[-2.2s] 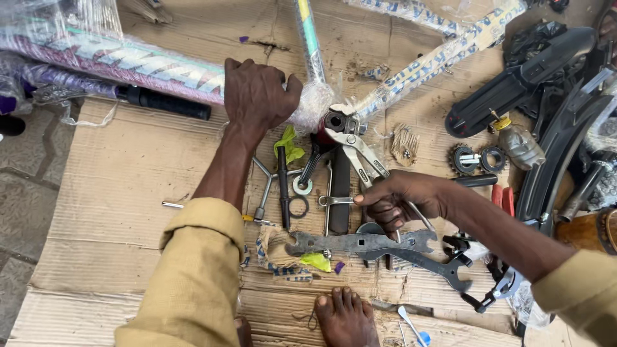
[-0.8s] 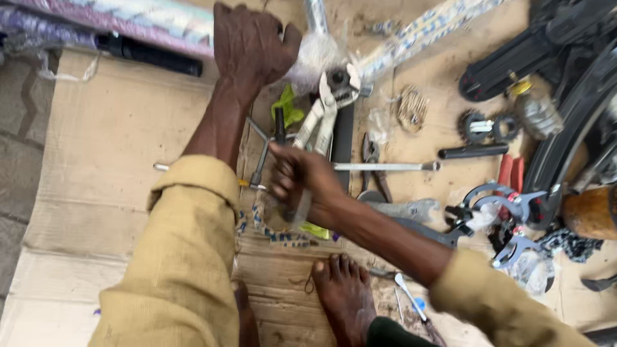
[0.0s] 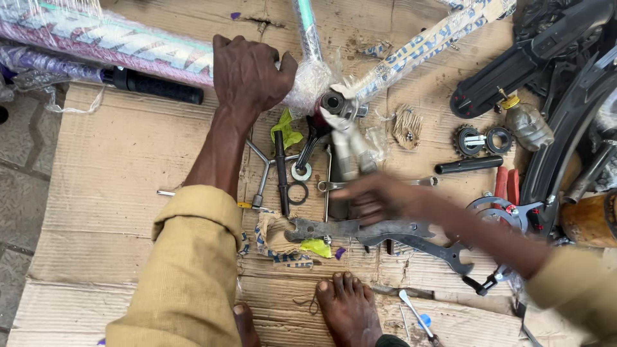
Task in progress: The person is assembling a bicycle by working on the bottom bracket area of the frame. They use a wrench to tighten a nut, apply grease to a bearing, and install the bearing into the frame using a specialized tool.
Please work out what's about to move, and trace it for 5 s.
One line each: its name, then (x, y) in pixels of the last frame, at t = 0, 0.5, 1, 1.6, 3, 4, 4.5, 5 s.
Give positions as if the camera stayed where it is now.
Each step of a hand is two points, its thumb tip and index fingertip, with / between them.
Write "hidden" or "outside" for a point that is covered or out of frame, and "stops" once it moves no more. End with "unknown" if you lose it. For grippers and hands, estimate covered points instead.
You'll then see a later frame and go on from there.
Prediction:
silver tongue-and-groove pliers: (353, 156) (330, 158) (316, 157) (322, 160) (360, 160) (363, 156) (339, 160) (313, 157)
right hand: (330, 187)/(345, 198) (304, 184)/(334, 193) (284, 180)/(312, 197) (299, 189)/(319, 201) (335, 188)/(369, 196) (341, 190)/(372, 192) (315, 186)/(342, 195) (281, 179)/(301, 196)

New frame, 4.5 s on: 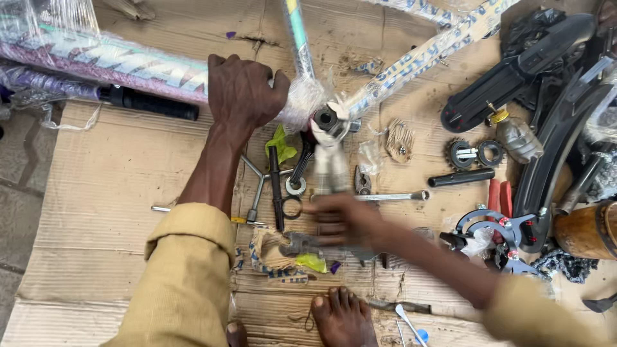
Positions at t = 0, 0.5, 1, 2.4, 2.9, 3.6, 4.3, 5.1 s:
silver tongue-and-groove pliers: (332, 173) (306, 171) (304, 173) (359, 172) (342, 177) (359, 172) (350, 177) (318, 177)
right hand: (309, 200)/(335, 208) (275, 193)/(295, 210) (273, 197)/(295, 212) (335, 208)/(363, 210) (318, 209)/(351, 209) (349, 206)/(378, 206) (326, 205)/(354, 213) (289, 205)/(314, 216)

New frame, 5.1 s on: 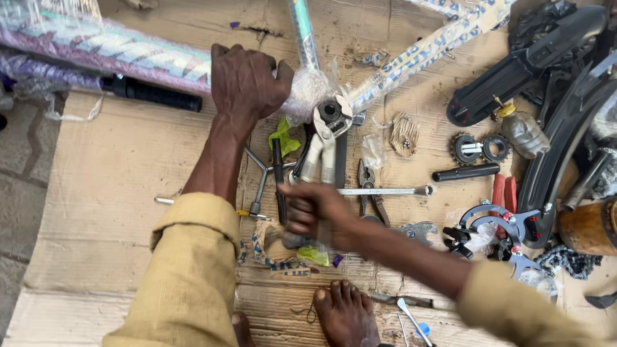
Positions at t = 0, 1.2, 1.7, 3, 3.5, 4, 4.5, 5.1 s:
silver tongue-and-groove pliers: (319, 164) (341, 165) (319, 165) (302, 198) stops
right hand: (290, 193)/(315, 204) (322, 187)/(335, 201) (290, 191)/(312, 204) (344, 162)/(348, 153) (327, 116)/(333, 118) (333, 112)/(330, 115) (324, 119)/(336, 111) (320, 113)/(331, 113)

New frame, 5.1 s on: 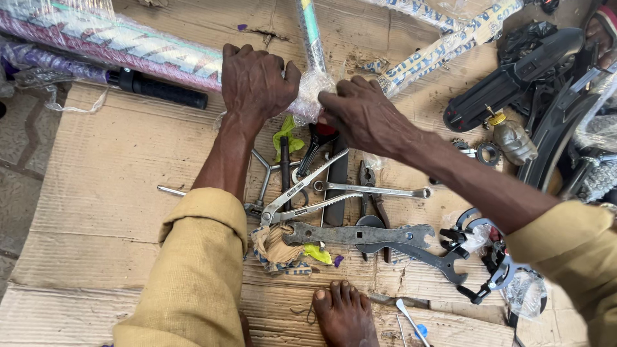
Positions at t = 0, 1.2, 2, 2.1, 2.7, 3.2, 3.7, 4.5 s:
black metal bearing cup: hidden (351, 77) (323, 101) (323, 100) hidden hidden hidden (282, 108)
brown grease jar: (604, 234) (604, 234) outside outside (359, 152) (337, 157) (330, 156) (325, 157)
left hand: (290, 61)/(273, 79) (283, 48)/(310, 64) (317, 87)/(328, 84) (309, 85)/(334, 89) (280, 91)/(323, 95) (276, 98)/(313, 106) (270, 96)/(301, 103) (268, 96)/(289, 103)
right hand: (324, 117)/(334, 118) (350, 99)/(359, 50) (612, 224)/outside (597, 222)/outside (335, 224)/(395, 106) (406, 172)/(384, 133) (365, 159)/(369, 167) (362, 158)/(363, 161)

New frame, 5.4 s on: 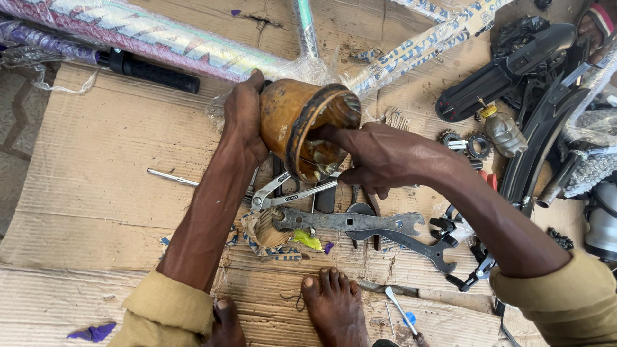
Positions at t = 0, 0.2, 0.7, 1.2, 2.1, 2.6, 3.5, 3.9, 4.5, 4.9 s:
black metal bearing cup: hidden hidden hidden hidden hidden (322, 110) (337, 104) (344, 101) (369, 107) (353, 101)
brown grease jar: (308, 127) (306, 129) (302, 124) (291, 117) (348, 106) (518, 174) (463, 170) (470, 168) stops
left hand: (255, 75)/(276, 85) (253, 75)/(275, 86) (249, 75)/(270, 84) (236, 77)/(258, 80) (285, 95)/(327, 93) (299, 85)/(333, 106) (328, 95)/(337, 97) (331, 97)/(344, 89) (350, 100)/(364, 98) (336, 90)/(350, 96)
right hand: (340, 176)/(316, 138) (337, 181)/(317, 145) (345, 151)/(327, 123) (367, 170)/(355, 117) (332, 172)/(428, 74) (464, 192)/(586, 195) (431, 189)/(520, 166) (454, 177)/(530, 142) (441, 142)/(371, 96) (400, 155)/(380, 104)

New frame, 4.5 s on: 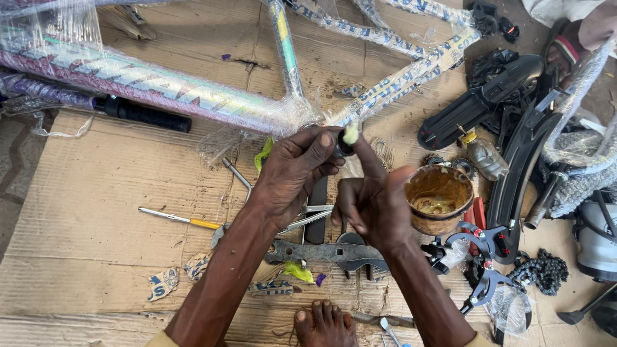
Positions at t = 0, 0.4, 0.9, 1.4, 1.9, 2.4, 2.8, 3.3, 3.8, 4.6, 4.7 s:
black metal bearing cup: (345, 143) (329, 139) (328, 143) (329, 134) (330, 135) (331, 140) (332, 138) (335, 142) (329, 142) (321, 139) (320, 138)
left hand: (327, 139)/(340, 134) (312, 130)/(327, 133) (313, 131)/(330, 139) (321, 152)/(316, 123) (326, 151)/(318, 125) (330, 157)/(329, 124) (333, 156)/(327, 126) (331, 157)/(333, 128) (325, 160)/(316, 134) (320, 161)/(316, 131) (319, 159)/(313, 129)
right hand: (411, 173)/(346, 133) (375, 188)/(356, 139) (352, 187)/(342, 142) (402, 167)/(350, 131) (343, 183)/(348, 134) (346, 193)/(342, 161) (385, 173)/(341, 142) (339, 188)/(342, 141) (326, 198)/(342, 139) (341, 198)/(338, 145) (344, 197)/(350, 143)

